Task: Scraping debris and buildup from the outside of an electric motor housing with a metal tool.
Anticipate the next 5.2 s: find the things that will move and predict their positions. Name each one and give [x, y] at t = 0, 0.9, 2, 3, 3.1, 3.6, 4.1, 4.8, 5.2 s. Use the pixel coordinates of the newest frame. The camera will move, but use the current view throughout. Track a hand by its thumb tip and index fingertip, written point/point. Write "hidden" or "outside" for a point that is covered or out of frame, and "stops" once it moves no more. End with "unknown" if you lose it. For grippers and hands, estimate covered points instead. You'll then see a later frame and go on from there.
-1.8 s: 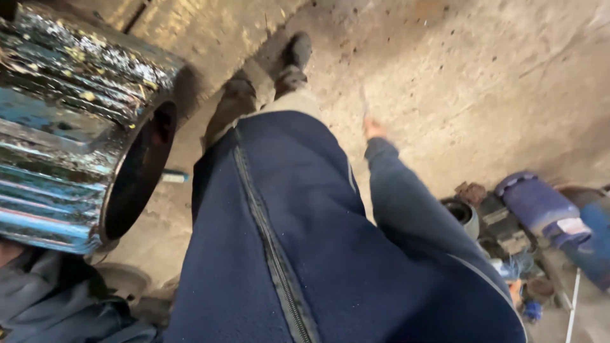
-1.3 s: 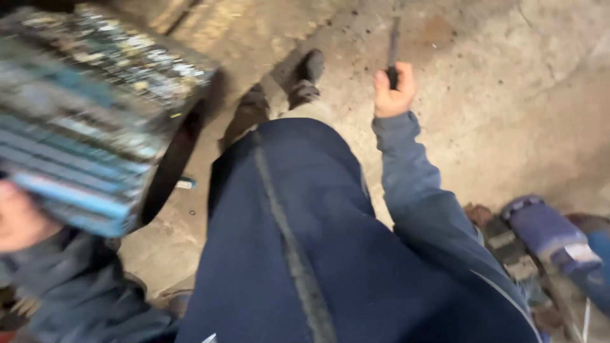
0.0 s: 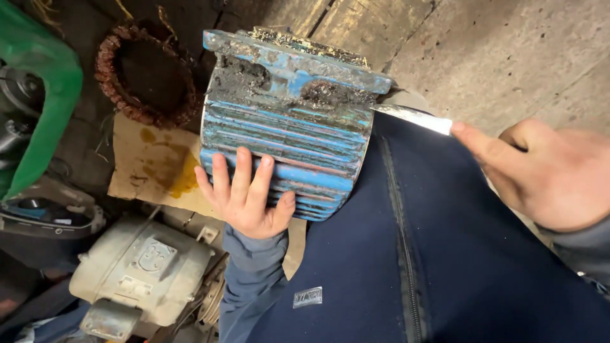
blue finned electric motor housing: [288, 124] [286, 124] [282, 122] [282, 123] [282, 124] [282, 125] [279, 129] [248, 153] [246, 158]
black-handled knife: [443, 126] [412, 121] [376, 103] [371, 100] [371, 101] [370, 98] [370, 95] [368, 87] [370, 85]
left hand: [291, 190]/[269, 156] [293, 189]/[269, 159] [292, 190]/[270, 161] [292, 193]/[271, 164] [292, 192]/[271, 164] [292, 192]/[270, 164] [289, 191]/[268, 166] [273, 200]/[251, 177] [275, 202]/[250, 180]
right hand: [484, 163]/[459, 132] [454, 151]/[417, 127] [413, 126]/[380, 110] [377, 112]/[379, 101] [377, 114]/[379, 102] [374, 110]/[379, 95] [374, 107]/[379, 91] [374, 103]/[379, 81] [374, 99]/[377, 82]

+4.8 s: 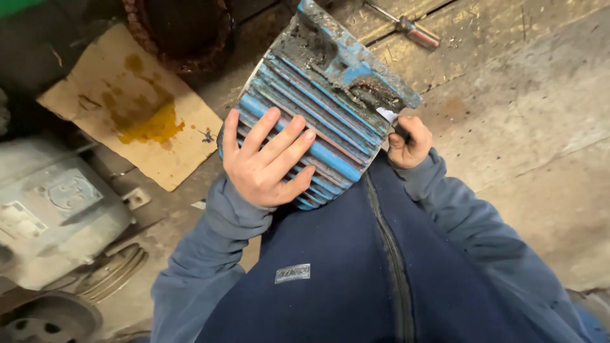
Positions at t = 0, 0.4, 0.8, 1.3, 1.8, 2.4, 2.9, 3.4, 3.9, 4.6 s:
blue finned electric motor housing: [316, 110] [312, 114] [309, 118] [321, 115] [323, 101] [335, 102] [340, 102] [346, 98] [348, 93] [351, 104]
black-handled knife: [393, 119] [395, 119] [397, 128] [519, 131] [468, 88] [439, 98] [440, 122] [448, 101] [474, 124] [498, 104]
left hand: [310, 161]/[309, 131] [309, 165]/[306, 133] [311, 164]/[308, 134] [315, 162]/[313, 133] [314, 155]/[302, 126] [316, 153]/[292, 121] [322, 149]/[298, 119] [327, 144]/[306, 115] [327, 142]/[307, 109] [335, 148]/[313, 116]
right hand: [390, 134]/[404, 119] [391, 130]/[403, 118] [394, 138]/[406, 130] [491, 166]/[524, 145] [471, 98]/[463, 95] [441, 103]/[428, 111] [438, 132]/[424, 138] [440, 110]/[436, 109] [465, 135]/[461, 138] [487, 100]/[488, 97]

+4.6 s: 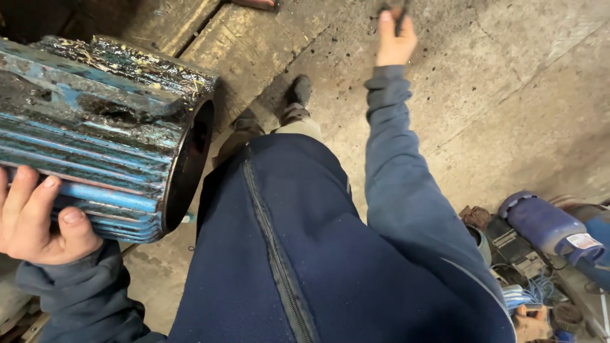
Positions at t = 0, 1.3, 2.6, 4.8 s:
blue finned electric motor housing: [103, 138] [102, 147] [56, 161] [37, 169]
black-handled knife: [401, 13] [316, 145] [200, 133] hidden
left hand: [76, 210]/[51, 177] [93, 206]/[79, 179] [78, 227]/[55, 197] [73, 232]/[42, 200]
right hand: [386, 14]/[389, 9] [324, 150]/[322, 129] [212, 146]/[216, 145] unknown

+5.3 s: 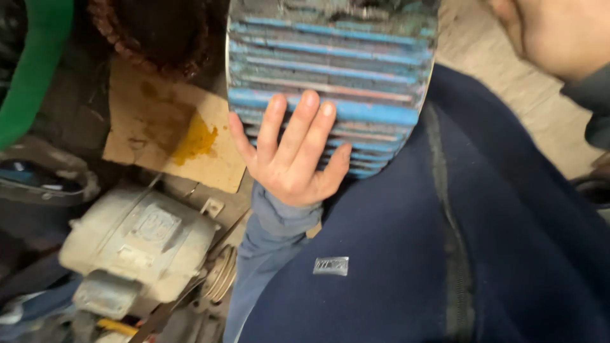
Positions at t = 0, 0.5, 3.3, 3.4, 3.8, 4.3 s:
blue finned electric motor housing: [332, 65] [340, 53] [332, 53] [331, 55] [335, 45] [349, 43]
black-handled knife: hidden [541, 33] hidden outside outside outside
left hand: [346, 137]/[330, 100] [346, 134]/[336, 100] [361, 144]/[341, 105] [361, 145]/[341, 106] [355, 146]/[345, 112] [358, 144]/[355, 113]
right hand: [505, 17]/[514, 9] [549, 64]/[567, 50] unknown

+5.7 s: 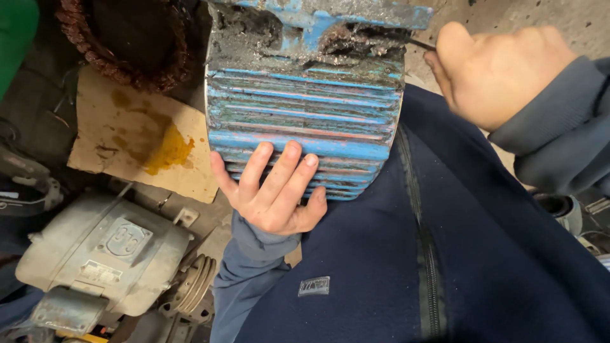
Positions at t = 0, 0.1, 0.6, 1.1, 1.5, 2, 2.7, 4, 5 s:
blue finned electric motor housing: [307, 93] [307, 91] [305, 91] [314, 94] [303, 99] [307, 99] [308, 100] [309, 107] [309, 109]
black-handled knife: [429, 48] [427, 46] [418, 55] [525, 76] [460, 53] [441, 57] [413, 72] [483, 78] [497, 60]
left hand: [320, 183]/[313, 156] [321, 184]/[313, 157] [316, 182]/[312, 156] [312, 181]/[313, 159] [310, 185]/[310, 165] [314, 188]/[312, 166] [315, 189]/[311, 169] stops
right hand: [429, 57]/[467, 57] [427, 60]/[463, 57] [429, 69]/[442, 73] [493, 87]/[519, 82] [501, 56]/[527, 73] [448, 69]/[481, 69] [415, 85]/[438, 100] [494, 91]/[505, 70] [509, 74]/[512, 52]

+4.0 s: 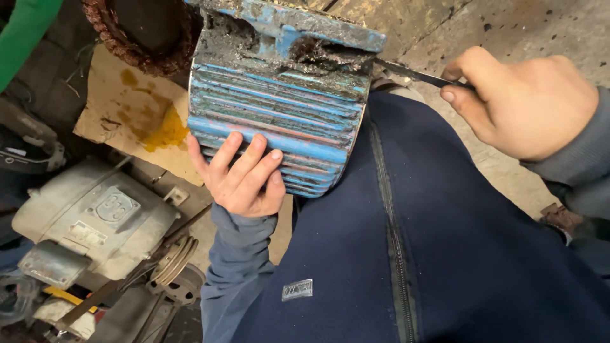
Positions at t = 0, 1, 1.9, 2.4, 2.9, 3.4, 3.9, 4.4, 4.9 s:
blue finned electric motor housing: [282, 93] [281, 95] [275, 94] [271, 99] [266, 100] [263, 104] [260, 102] [259, 109] [241, 110]
black-handled knife: [438, 82] [449, 66] [406, 55] [364, 61] [366, 54] [369, 63] [375, 57] [394, 60] [249, 71]
left hand: [278, 167]/[279, 152] [276, 167]/[276, 151] [274, 166]/[274, 150] [274, 166]/[273, 149] [272, 170]/[269, 151] [268, 170]/[267, 153] [265, 167]/[264, 152] [267, 167]/[264, 151] [263, 161]/[256, 143]
right hand: [447, 95]/[457, 76] [457, 80]/[462, 60] [423, 71]/[426, 55] [394, 69]/[381, 51] [379, 65]/[382, 53] [384, 71]/[380, 62] [381, 83]/[382, 59] [442, 70]/[401, 48] [271, 76]/[260, 58]

